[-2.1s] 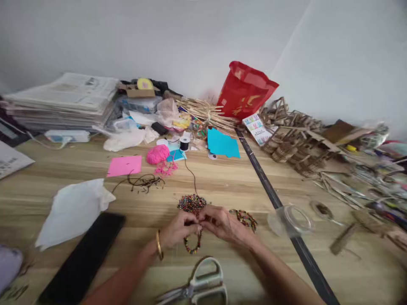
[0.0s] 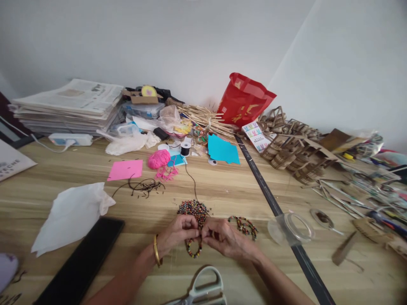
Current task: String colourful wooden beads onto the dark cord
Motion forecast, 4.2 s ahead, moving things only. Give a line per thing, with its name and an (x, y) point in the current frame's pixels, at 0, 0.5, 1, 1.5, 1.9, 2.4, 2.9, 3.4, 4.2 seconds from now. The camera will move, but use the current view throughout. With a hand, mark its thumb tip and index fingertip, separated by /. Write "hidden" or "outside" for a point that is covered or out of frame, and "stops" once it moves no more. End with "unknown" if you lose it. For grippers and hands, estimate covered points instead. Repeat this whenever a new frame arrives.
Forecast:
colourful wooden bead bracelet with dark cord: (194, 246) (196, 246) (199, 245) (206, 241) (207, 234) (209, 233) (205, 234) (197, 244) (199, 238)
left hand: (205, 234)/(196, 233) (202, 241)/(196, 236) (199, 241)/(198, 240) (198, 234)/(202, 245) (202, 233)/(206, 241) (202, 229)/(203, 236) (208, 230)/(203, 233) (209, 238)/(204, 238) (202, 233)/(204, 237)
right hand: (207, 240)/(205, 243) (207, 244)/(203, 251) (205, 234)/(202, 234) (205, 238)/(202, 239) (207, 229)/(206, 231) (207, 226)/(210, 229) (208, 229)/(206, 234) (205, 239)/(202, 244) (204, 227)/(206, 233)

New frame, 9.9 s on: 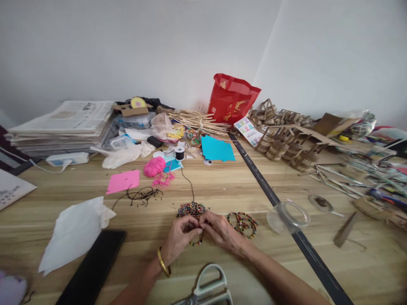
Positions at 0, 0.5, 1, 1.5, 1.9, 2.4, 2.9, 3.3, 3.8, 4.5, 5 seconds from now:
colourful wooden bead bracelet with dark cord: (196, 238) (196, 236) (197, 231) (197, 230) (196, 232) (196, 232) (197, 235) (199, 236) (200, 228) (205, 230) (205, 233)
left hand: (203, 231)/(200, 229) (201, 227)/(198, 232) (197, 222)/(197, 228) (198, 220)/(196, 225) (198, 221)/(196, 228) (202, 222)/(198, 229) (202, 223)/(196, 237) (206, 227)/(194, 240) (201, 221)/(196, 234) (204, 224)/(200, 235) (202, 233)/(198, 242)
right hand: (201, 225)/(202, 231) (200, 226)/(201, 228) (202, 229)/(204, 232) (203, 225)/(205, 227) (202, 228)/(202, 232) (202, 226)/(201, 232) (202, 226)/(208, 234) (204, 229)/(210, 234) (204, 219)/(209, 228) (212, 211)/(209, 218) (209, 213)/(210, 222)

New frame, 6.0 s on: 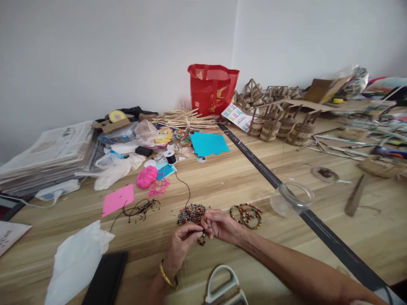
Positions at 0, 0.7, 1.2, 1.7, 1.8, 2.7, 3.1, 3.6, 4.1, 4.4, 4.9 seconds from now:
colourful wooden bead bracelet with dark cord: (202, 238) (197, 241) (199, 246) (197, 241) (197, 242) (196, 246) (197, 244) (197, 247) (195, 246) stops
left hand: (203, 234)/(203, 233) (201, 230)/(200, 237) (204, 236)/(204, 240) (199, 231)/(198, 237) (199, 230)/(198, 236) (204, 235)/(199, 239) stops
right hand: (206, 214)/(208, 223) (205, 221)/(207, 231) (201, 238)/(200, 242) (205, 227)/(199, 220) (204, 228)/(198, 227) (202, 232)/(201, 238) (201, 232)/(202, 237) (199, 236)/(200, 241) (200, 234)/(200, 237) stops

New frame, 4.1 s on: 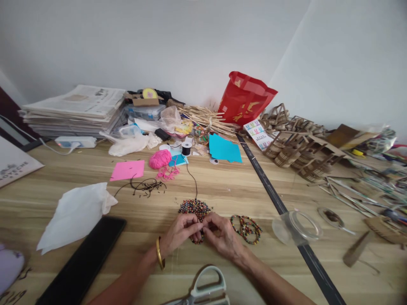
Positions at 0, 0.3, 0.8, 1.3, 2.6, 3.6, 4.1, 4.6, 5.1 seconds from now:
colourful wooden bead bracelet with dark cord: (196, 236) (196, 236) (195, 235) (195, 235) (195, 233) (198, 234) (199, 233) (204, 230) (203, 231)

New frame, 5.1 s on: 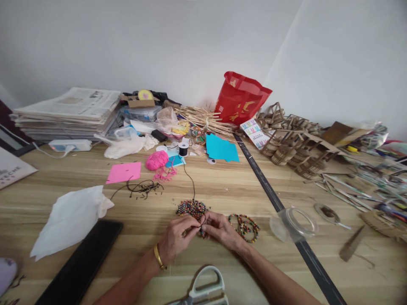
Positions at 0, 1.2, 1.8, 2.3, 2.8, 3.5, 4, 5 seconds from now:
left hand: (198, 227)/(201, 232) (200, 221)/(195, 224) (199, 222)/(196, 225) (200, 223)/(198, 230) (199, 226)/(198, 232) (200, 223)/(194, 232) (200, 220)/(194, 226) (200, 225)/(197, 229)
right hand: (201, 228)/(201, 229) (202, 226)/(202, 228) (200, 230)/(204, 233) (201, 233)/(206, 239) (203, 233)/(206, 240) (205, 236)/(208, 241) (202, 227)/(205, 233) (200, 226)/(202, 230)

